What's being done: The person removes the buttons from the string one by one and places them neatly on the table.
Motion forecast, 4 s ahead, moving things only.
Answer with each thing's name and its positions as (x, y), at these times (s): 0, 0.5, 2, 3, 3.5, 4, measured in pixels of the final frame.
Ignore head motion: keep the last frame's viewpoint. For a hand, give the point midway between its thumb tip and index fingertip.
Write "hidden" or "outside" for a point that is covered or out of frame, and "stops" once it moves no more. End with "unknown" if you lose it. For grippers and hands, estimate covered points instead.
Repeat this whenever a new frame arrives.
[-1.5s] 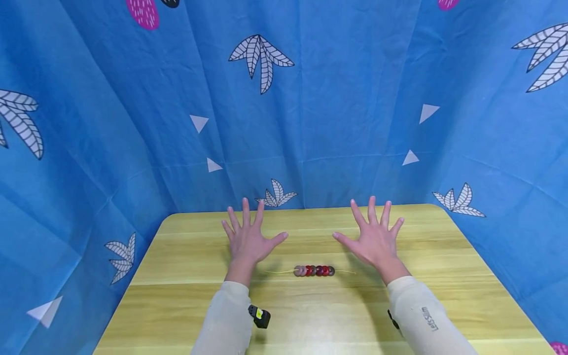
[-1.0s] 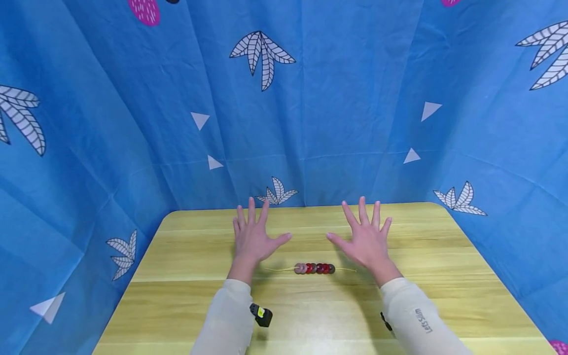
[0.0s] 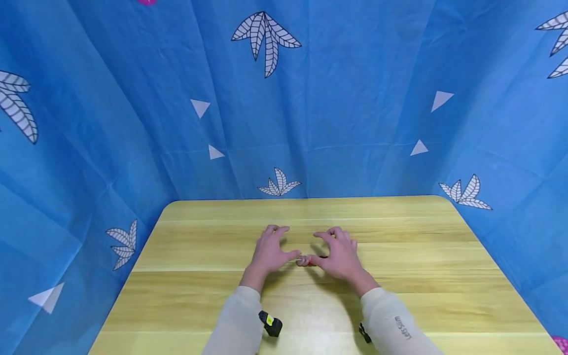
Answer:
left hand: (297, 238) (299, 251) (296, 260) (306, 254) (306, 256) (301, 256)
right hand: (311, 245) (308, 257) stops

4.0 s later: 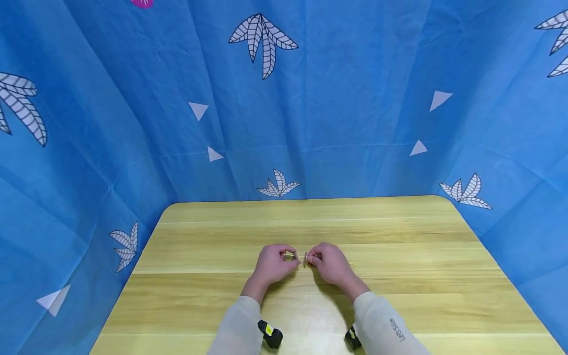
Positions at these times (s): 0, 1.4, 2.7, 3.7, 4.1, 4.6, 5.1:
pale pink button: (296, 256) (275, 253) (249, 255) (250, 258) hidden hidden hidden
left hand: (300, 257) (278, 253) (254, 256) (256, 254) (257, 245) (269, 237) (283, 239)

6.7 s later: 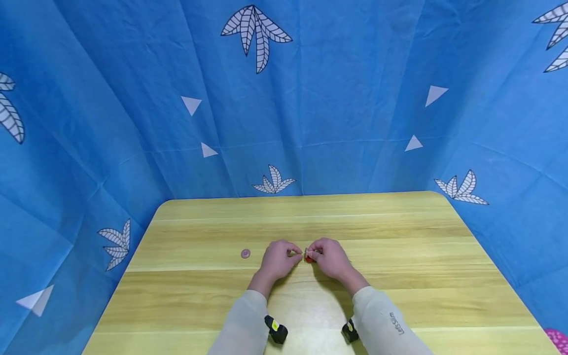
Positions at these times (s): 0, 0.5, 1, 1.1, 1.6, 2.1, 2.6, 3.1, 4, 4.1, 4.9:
pale pink button: (306, 254) (304, 254) (303, 252) (303, 253) (302, 253) (294, 252) (285, 250) (274, 247) (257, 245) (254, 244) (232, 247)
left hand: (304, 254) (300, 252) (306, 252) (307, 252) (306, 254) (299, 255) (289, 251) (277, 248) (262, 246) (259, 245) (242, 249)

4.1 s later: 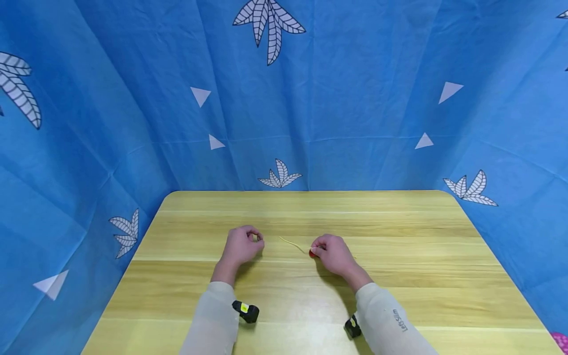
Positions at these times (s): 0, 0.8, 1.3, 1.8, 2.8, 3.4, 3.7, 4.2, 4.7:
pale pink button: (260, 238) (239, 240) (237, 244) stops
left hand: (265, 239) (248, 242) (242, 245) (242, 244) (242, 244) (242, 239) (252, 233) (263, 230) (280, 234)

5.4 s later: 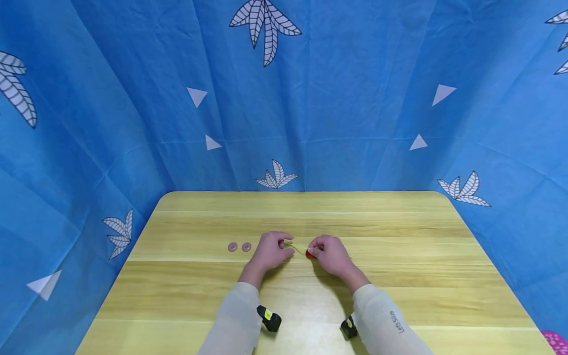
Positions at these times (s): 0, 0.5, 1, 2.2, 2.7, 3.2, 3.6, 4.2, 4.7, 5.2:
left hand: (296, 243) (303, 244) (305, 248) (304, 242) (298, 243) (297, 245) (300, 244) (300, 249) (303, 249) (308, 251)

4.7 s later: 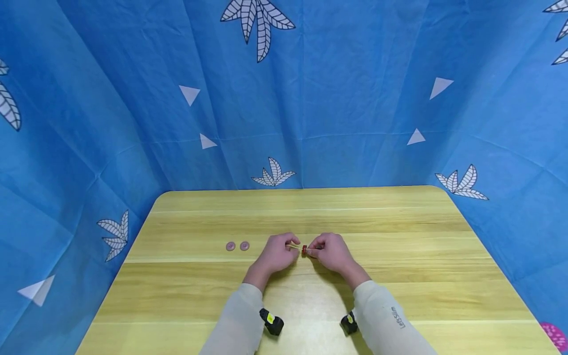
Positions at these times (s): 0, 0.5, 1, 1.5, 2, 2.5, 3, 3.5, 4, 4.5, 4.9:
red button: (304, 250) (304, 249) (305, 250) (304, 250) (301, 248) (296, 246) (287, 244) (281, 241) (276, 240) (270, 239) (265, 239)
left hand: (301, 247) (307, 249) (308, 251) (308, 251) (306, 249) (300, 248) (292, 245) (286, 243) (280, 242) (275, 240) (270, 239)

